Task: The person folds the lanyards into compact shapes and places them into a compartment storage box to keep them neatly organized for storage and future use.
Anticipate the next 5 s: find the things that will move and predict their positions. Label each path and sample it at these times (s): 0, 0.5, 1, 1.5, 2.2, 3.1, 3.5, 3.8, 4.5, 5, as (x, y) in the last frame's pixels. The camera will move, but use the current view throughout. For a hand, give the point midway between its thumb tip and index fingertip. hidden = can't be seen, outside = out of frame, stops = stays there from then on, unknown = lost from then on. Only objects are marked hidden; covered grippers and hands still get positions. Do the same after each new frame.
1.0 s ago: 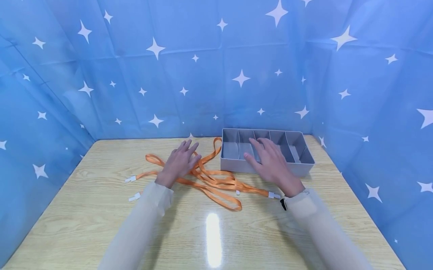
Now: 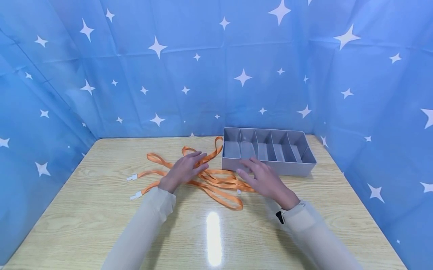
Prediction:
orange lanyard with white clip: (219, 181) (219, 181) (219, 181) (220, 181) (221, 180) (218, 178) (220, 172) (220, 169) (220, 163) (219, 158)
left hand: (213, 160) (215, 164) (216, 174) (215, 177) (214, 178) (213, 173) (213, 162) (214, 159) (213, 148) (215, 140)
right hand: (243, 167) (242, 173) (243, 179) (243, 184) (243, 188) (244, 186) (241, 187) (240, 185) (238, 183) (236, 184)

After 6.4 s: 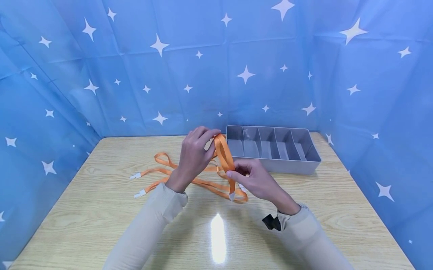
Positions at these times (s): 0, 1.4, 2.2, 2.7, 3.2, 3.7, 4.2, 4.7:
left hand: (225, 136) (231, 136) (235, 136) (238, 138) (238, 137) (237, 137) (238, 138) (234, 133)
right hand: (233, 175) (235, 173) (239, 161) (234, 165) (230, 167) (226, 160) (224, 168) (224, 171)

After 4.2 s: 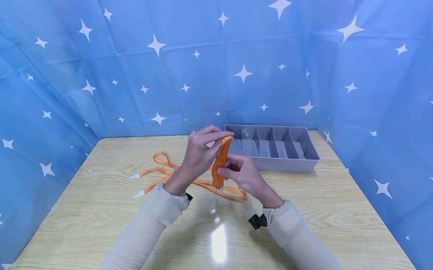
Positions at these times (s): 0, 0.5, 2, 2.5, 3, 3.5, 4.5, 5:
orange lanyard with white clip: (221, 160) (221, 158) (230, 155) (236, 152) (237, 149) (239, 151) stops
left hand: (236, 137) (231, 132) (223, 140) (230, 147) (234, 149) (238, 158) (243, 163) (248, 169)
right hand: (222, 167) (223, 171) (237, 163) (243, 154) (246, 143) (247, 139) stops

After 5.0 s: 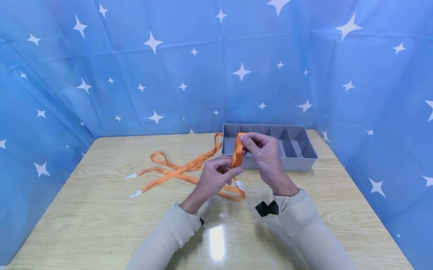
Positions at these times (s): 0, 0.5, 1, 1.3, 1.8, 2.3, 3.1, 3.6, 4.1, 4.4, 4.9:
orange lanyard with white clip: (238, 151) (237, 150) (236, 145) (235, 145) (234, 146) (232, 145) (231, 145) (230, 146) (229, 146) (229, 145) (227, 141)
left hand: (247, 168) (242, 165) (239, 162) (238, 161) (235, 156) (233, 154) (232, 149) (234, 151) (233, 150) (233, 150) (230, 145)
right hand: (245, 138) (247, 138) (247, 138) (247, 138) (242, 145) (238, 150) (233, 157) (233, 162) (230, 161) (232, 160) (235, 160)

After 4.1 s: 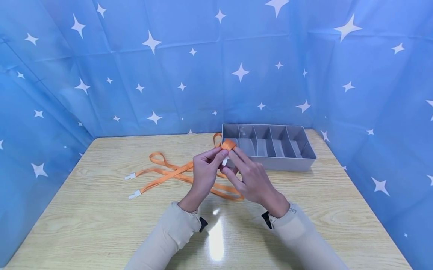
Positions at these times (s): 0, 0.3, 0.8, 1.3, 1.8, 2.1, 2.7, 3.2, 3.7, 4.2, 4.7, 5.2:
orange lanyard with white clip: (228, 146) (228, 145) (226, 142) (228, 140) (233, 138) (232, 140) (233, 141) (233, 144) (234, 146) (234, 146) (230, 146) (230, 146)
left hand: (232, 151) (232, 150) (229, 146) (233, 142) (239, 141) (239, 142) (240, 143) (240, 145) (240, 148) (242, 148) (233, 141) (223, 137)
right hand: (229, 162) (231, 161) (234, 160) (255, 147) (269, 143) (272, 145) (272, 146) (272, 146) (272, 146) (272, 147) (272, 144) (265, 145)

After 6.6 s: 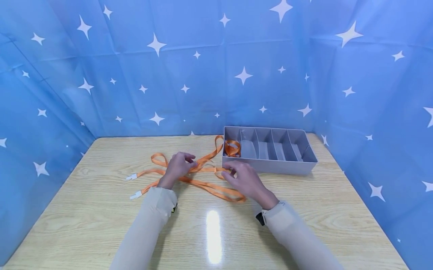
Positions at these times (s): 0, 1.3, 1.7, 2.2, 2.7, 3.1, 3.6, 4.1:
orange lanyard with white clip: (190, 168) (194, 166) (199, 160) (204, 155) (208, 154) (210, 152) (214, 150) (217, 152)
left hand: (202, 161) (202, 166) (206, 160) (212, 156) (215, 154) (219, 149) (222, 143) (224, 147)
right hand: (226, 171) (214, 164) (216, 164) (217, 160) (216, 154) (217, 151) (221, 147) (223, 147)

